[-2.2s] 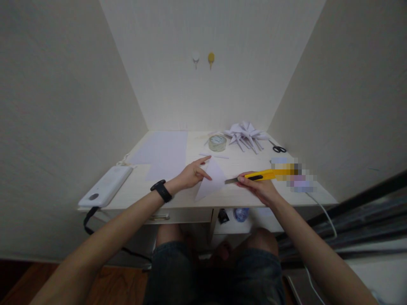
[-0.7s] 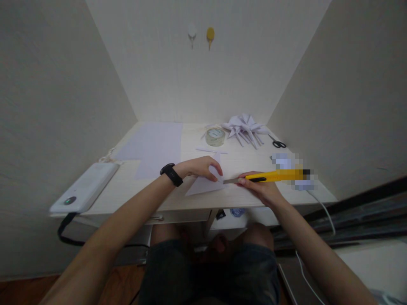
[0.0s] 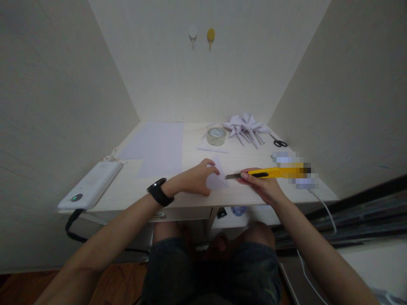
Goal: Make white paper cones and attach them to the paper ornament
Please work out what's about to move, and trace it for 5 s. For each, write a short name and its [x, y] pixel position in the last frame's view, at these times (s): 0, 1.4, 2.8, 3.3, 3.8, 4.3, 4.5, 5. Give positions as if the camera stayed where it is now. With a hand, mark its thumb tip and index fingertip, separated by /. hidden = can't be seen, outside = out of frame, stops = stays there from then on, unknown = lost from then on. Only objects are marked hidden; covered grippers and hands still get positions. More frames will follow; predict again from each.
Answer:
yellow utility knife: [270, 173] [268, 172] [267, 172] [272, 174] [266, 165] [276, 174] stops
folded white paper piece: [214, 178] [216, 176] [213, 172] [219, 177] [222, 167] [219, 169] stops
left hand: [207, 192]/[220, 176] [214, 183]/[215, 182] [218, 169]/[213, 163] [226, 177]/[222, 169] [225, 167]/[220, 161] [221, 174]/[218, 167] stops
right hand: [243, 175]/[243, 172] [241, 176]/[240, 174] [244, 167]/[246, 165] [249, 166]/[252, 165] [244, 161]/[246, 160] [245, 172]/[248, 170] [243, 175]/[244, 174] [243, 174]/[244, 174]

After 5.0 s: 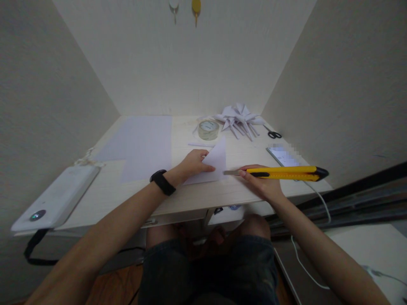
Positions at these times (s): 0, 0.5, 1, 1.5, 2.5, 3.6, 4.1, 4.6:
left hand: [215, 170]/[211, 164] [216, 170]/[212, 165] [216, 171]/[211, 165] [215, 176]/[215, 165] [215, 175]/[216, 166] [215, 179]/[217, 167] stops
right hand: [239, 172]/[240, 172] [240, 173]/[240, 172] [237, 175]/[236, 175] [236, 175]/[235, 176] stops

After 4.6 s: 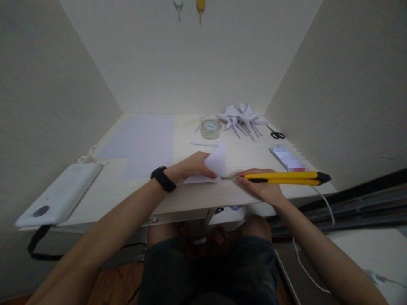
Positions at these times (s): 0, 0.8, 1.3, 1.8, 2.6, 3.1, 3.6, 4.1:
yellow utility knife: [274, 178] [274, 176] [274, 176] [275, 176] [275, 189] [277, 190] [275, 174] [277, 174]
folded white paper piece: [214, 167] [214, 166] [215, 166] [215, 166] [215, 167] [213, 165] [211, 171] [209, 174]
left hand: [216, 178]/[219, 167] [216, 178]/[220, 168] [217, 178]/[219, 168] [217, 177]/[218, 168] [217, 178]/[216, 173] [217, 175]/[216, 170] [222, 166]/[217, 169] [218, 172]/[216, 164]
right hand: [237, 177]/[236, 178] [239, 177]/[236, 175] [239, 178]/[236, 176] [239, 177]/[236, 176] [236, 188]/[234, 185] [238, 187]/[236, 183] [238, 172]/[238, 171] [240, 173]/[239, 171]

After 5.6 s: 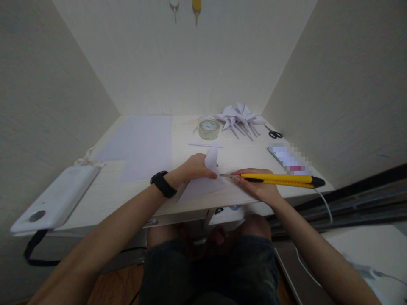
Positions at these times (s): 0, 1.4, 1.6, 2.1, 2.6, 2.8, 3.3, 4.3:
yellow utility knife: [272, 179] [274, 182] [274, 182] [274, 182] [275, 185] [275, 188] [275, 191] [280, 182]

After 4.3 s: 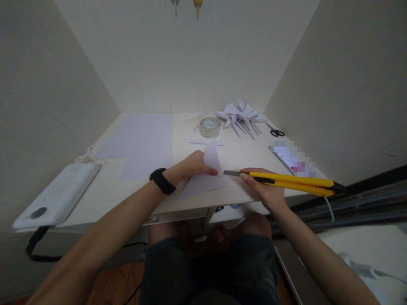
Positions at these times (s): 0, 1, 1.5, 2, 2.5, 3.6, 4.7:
yellow utility knife: [282, 180] [283, 173] [284, 169] [284, 169] [280, 175] [280, 171] [278, 173]
folded white paper piece: [207, 176] [199, 178] [208, 165] [205, 168] [200, 166] [200, 166] [198, 173]
left hand: [217, 174]/[217, 168] [210, 182]/[217, 169] [220, 176]/[220, 162] [219, 182]/[218, 179] [217, 180]/[218, 183] [217, 179]/[218, 181] [216, 179]/[218, 179]
right hand: [241, 175]/[241, 173] [257, 169]/[258, 166] [262, 162]/[264, 160] [260, 163]/[262, 161] [243, 176]/[244, 174] [248, 168]/[249, 165] [244, 173]/[244, 169]

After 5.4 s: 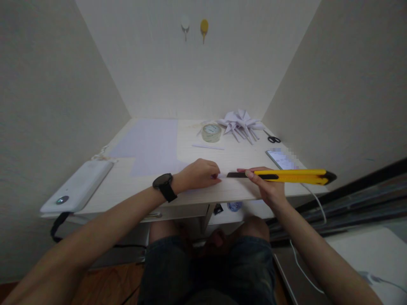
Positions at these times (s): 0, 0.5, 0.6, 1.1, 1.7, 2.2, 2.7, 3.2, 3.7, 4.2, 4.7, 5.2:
yellow utility knife: [281, 176] [256, 157] [257, 156] [256, 163] [256, 167] [256, 169] [276, 172] [272, 175] stops
folded white paper piece: [200, 174] [207, 176] [205, 176] [206, 177] [202, 172] [201, 172] [200, 170] [200, 168] stops
left hand: [219, 180]/[217, 180] [226, 177]/[222, 176] [226, 178]/[221, 176] [214, 186]/[213, 180] [217, 185]/[217, 183] [217, 185]/[218, 182] [216, 181]/[216, 184] stops
right hand: [248, 174]/[246, 173] [237, 181]/[236, 180] [236, 180]/[234, 178] [238, 182]/[235, 181] [239, 184]/[236, 184] [239, 184]/[236, 183] [243, 175]/[244, 172] [239, 178]/[239, 178] stops

